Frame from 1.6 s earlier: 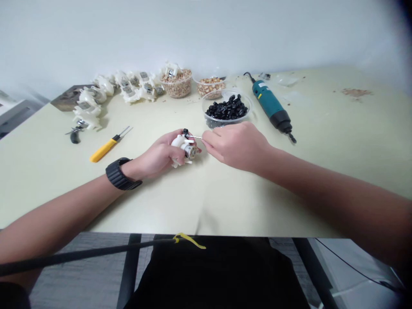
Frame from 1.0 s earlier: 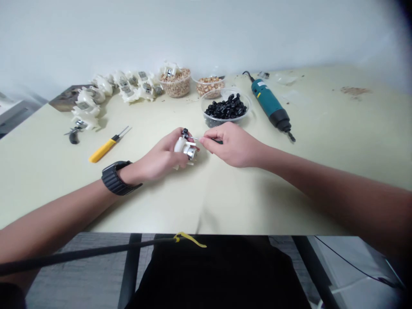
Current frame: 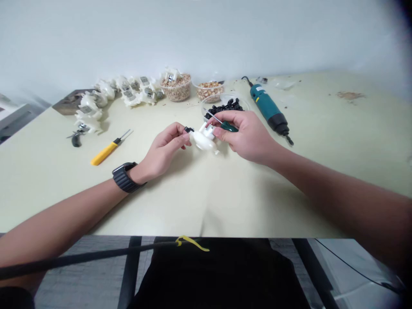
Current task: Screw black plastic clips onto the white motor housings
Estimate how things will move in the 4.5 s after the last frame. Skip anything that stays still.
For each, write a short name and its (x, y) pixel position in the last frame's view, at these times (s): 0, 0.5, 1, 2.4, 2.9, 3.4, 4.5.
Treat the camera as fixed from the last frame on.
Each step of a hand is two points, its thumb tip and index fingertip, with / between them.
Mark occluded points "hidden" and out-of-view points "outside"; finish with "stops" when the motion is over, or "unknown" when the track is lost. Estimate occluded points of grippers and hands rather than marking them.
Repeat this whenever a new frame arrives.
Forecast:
white motor housing with black clip: (204, 140) (206, 142) (187, 138) (187, 149) (185, 152) stops
small green screwdriver: (226, 126) (224, 128) (216, 137) (205, 139) (201, 143) (202, 143) (214, 156)
left hand: (191, 135)/(187, 139) (191, 134)/(191, 143) (207, 150)/(195, 130) (190, 150)/(195, 145) (190, 166)/(194, 150) stops
right hand: (211, 130)/(207, 130) (210, 132)/(207, 132) (195, 139)/(196, 135) (209, 141)/(214, 144) (216, 141)/(211, 147) (206, 143)/(211, 147) (191, 147)/(212, 157)

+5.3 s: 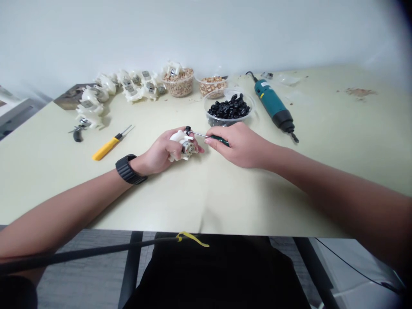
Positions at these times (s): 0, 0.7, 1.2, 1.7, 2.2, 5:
white motor housing with black clip: (184, 144) (185, 144) (189, 146) (188, 146) (193, 140) hidden
small green screwdriver: (218, 139) (218, 140) (205, 140) (206, 141) (221, 132) (183, 139)
left hand: (181, 157)/(192, 141) (182, 158)/(193, 142) (189, 162)/(196, 145) (191, 162)/(195, 145) (197, 140)/(194, 132) unknown
right hand: (207, 140)/(209, 147) (208, 141)/(211, 148) (208, 142)/(215, 150) (205, 142)/(221, 152) (200, 139)/(202, 133) (197, 148)/(192, 137)

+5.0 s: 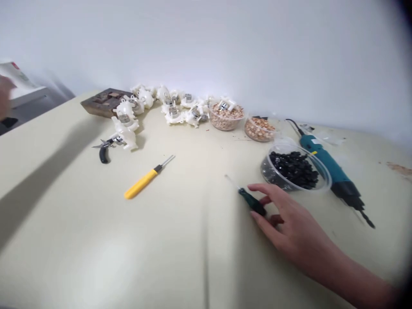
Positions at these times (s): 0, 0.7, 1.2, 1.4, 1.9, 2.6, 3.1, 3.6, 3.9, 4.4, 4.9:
small green screwdriver: (250, 199) (250, 209) (250, 209) (250, 209) (250, 209) (250, 209) (250, 209) (250, 209) (250, 209) (238, 209) (288, 228)
white motor housing: (174, 113) (174, 115) (166, 113) (191, 118) (273, 222) (274, 216) (250, 175) stops
black plastic clip: hidden hidden hidden hidden hidden (272, 160) (285, 148) (252, 169) (243, 157) (228, 136) hidden
right hand: (257, 208)/(249, 191) (295, 220)/(273, 206) (327, 189)/(311, 183) (327, 166)/(313, 163) (277, 167)/(274, 171) (280, 162)/(270, 162) (283, 151)/(287, 152) (259, 169)/(260, 171) (240, 186)/(229, 180) (239, 203)/(233, 202) (268, 219)/(274, 218)

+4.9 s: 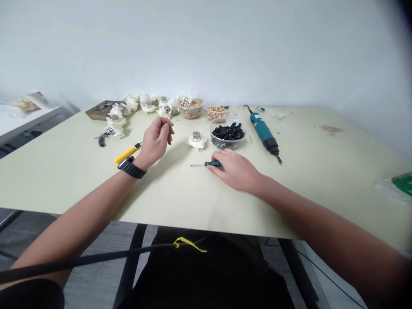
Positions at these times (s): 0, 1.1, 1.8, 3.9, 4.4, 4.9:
left hand: (168, 126)/(172, 127) (178, 132)/(170, 147) (188, 137)/(186, 140) (192, 142)/(188, 145) (189, 140)/(189, 143) (194, 139)/(192, 142)
right hand: (209, 166)/(215, 166) (207, 169)/(208, 164) (208, 167)/(207, 160) unknown

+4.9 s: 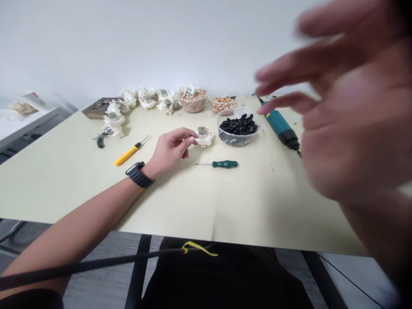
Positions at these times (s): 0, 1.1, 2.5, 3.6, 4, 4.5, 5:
small green screwdriver: (223, 164) (221, 162) (229, 156) (223, 155) (226, 159) (227, 155) (226, 159)
black plastic clip: (194, 138) (200, 145) (201, 148) (201, 150) (200, 151) stops
left hand: (200, 136)/(198, 139) (204, 144)/(202, 147) (202, 150)/(203, 149) (199, 151)/(199, 153) (195, 154)/(199, 157) stops
right hand: (276, 103)/(240, 76) (216, 163)/(216, 163) (217, 155)/(218, 158) (213, 152)/(217, 167) (214, 158)/(222, 166) (216, 155)/(221, 165) (215, 160)/(221, 162)

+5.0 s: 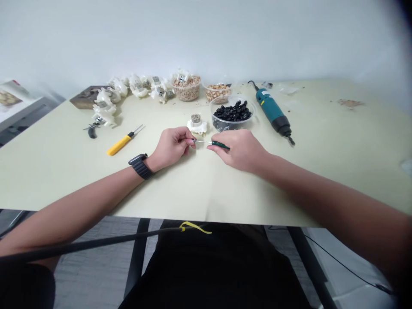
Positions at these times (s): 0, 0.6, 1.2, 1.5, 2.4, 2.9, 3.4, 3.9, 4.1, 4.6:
right hand: (209, 147)/(215, 150) (208, 148)/(213, 149) (209, 147)/(215, 146) (210, 145)/(216, 143) (209, 142)/(216, 141) (210, 146)/(218, 146) stops

